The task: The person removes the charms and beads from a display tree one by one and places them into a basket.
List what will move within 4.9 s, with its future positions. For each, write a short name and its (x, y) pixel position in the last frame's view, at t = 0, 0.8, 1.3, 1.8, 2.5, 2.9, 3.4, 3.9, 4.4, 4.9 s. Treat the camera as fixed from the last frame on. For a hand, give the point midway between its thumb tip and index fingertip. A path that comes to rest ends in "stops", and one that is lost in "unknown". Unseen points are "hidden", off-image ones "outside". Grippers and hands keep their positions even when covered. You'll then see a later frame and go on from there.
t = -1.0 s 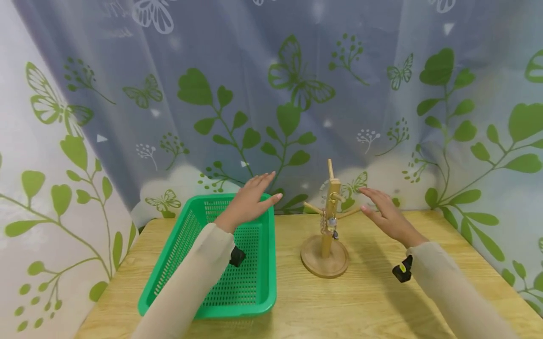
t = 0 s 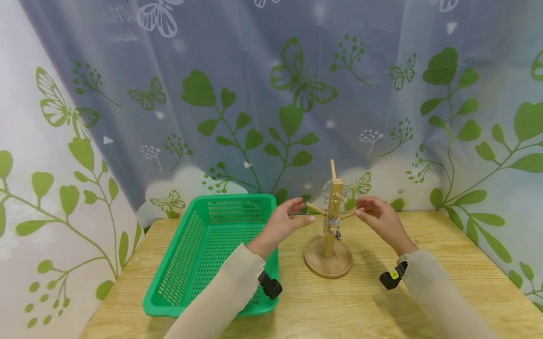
pale pink bead bracelet: (327, 223) (327, 223) (327, 223) (327, 223) (326, 222) (327, 222) (326, 222) (325, 221) (320, 213) (313, 205)
left hand: (307, 205) (312, 211) (317, 212) (321, 217) (325, 220) (326, 222) (325, 219) (323, 214) (319, 206) (313, 198)

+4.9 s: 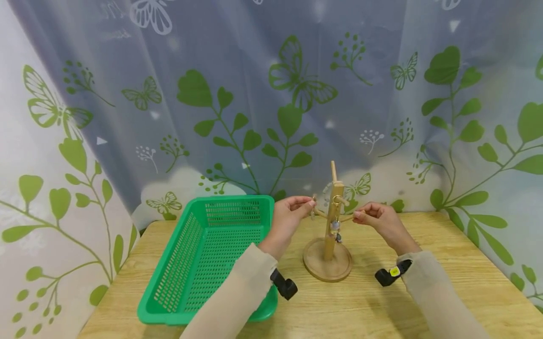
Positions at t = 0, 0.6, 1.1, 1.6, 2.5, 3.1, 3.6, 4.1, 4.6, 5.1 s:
pale pink bead bracelet: (313, 207) (300, 202) (288, 200) (269, 203) (242, 213) (230, 222) (223, 228) (219, 233) (223, 246) (223, 246)
left hand: (312, 200) (299, 192) (286, 193) (267, 196) (242, 201) (232, 210) (225, 216) (221, 221) (222, 222) (225, 214)

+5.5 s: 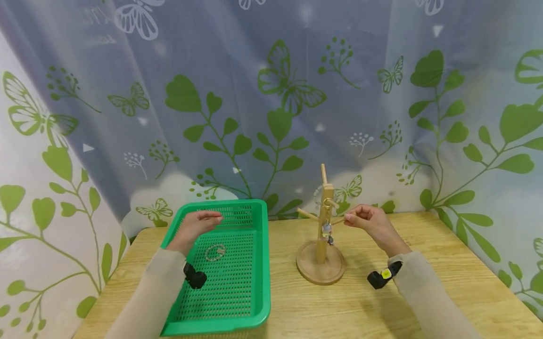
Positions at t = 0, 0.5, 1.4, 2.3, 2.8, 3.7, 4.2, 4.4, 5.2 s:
left hand: (225, 215) (239, 208) (279, 212) (318, 224) (323, 229) (322, 224) (322, 224) (321, 225) (328, 224)

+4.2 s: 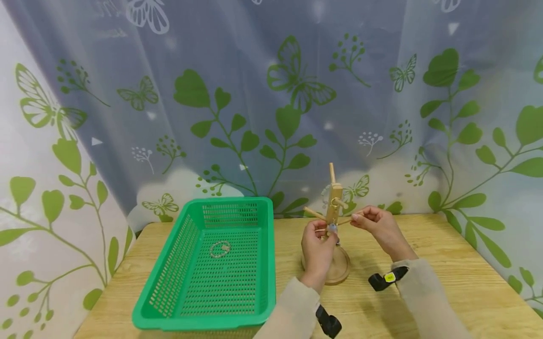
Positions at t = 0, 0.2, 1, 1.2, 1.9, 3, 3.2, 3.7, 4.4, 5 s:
light blue charm keychain: (333, 223) (332, 223) (336, 223) (336, 220) (331, 215) (331, 200) (333, 198) (335, 196) (323, 196) (284, 200)
left hand: (329, 223) (328, 224) (335, 223) (336, 221) (330, 214) (329, 198) (332, 196) (335, 195) (323, 196) (287, 198)

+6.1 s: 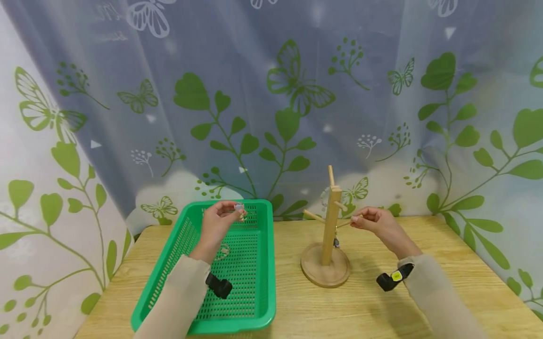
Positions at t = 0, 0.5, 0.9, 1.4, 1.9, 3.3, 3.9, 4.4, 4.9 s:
light blue charm keychain: (240, 210) (234, 213) (235, 215) (232, 220) (249, 237) stops
left hand: (244, 205) (238, 207) (240, 210) (237, 215) (232, 220) (242, 216) (263, 215) (284, 220) (302, 225)
right hand: (348, 217) (348, 217) (351, 220) (349, 192) (335, 169) (340, 171) (346, 173) (351, 175) (352, 178)

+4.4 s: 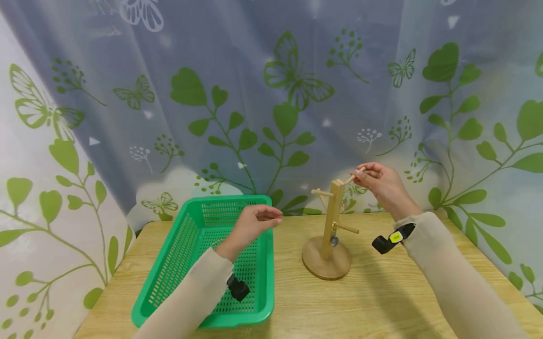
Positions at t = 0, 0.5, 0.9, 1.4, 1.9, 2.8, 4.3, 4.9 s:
left hand: (283, 216) (301, 221) (313, 223) (325, 228) (331, 238) (325, 234) (327, 237) (331, 238)

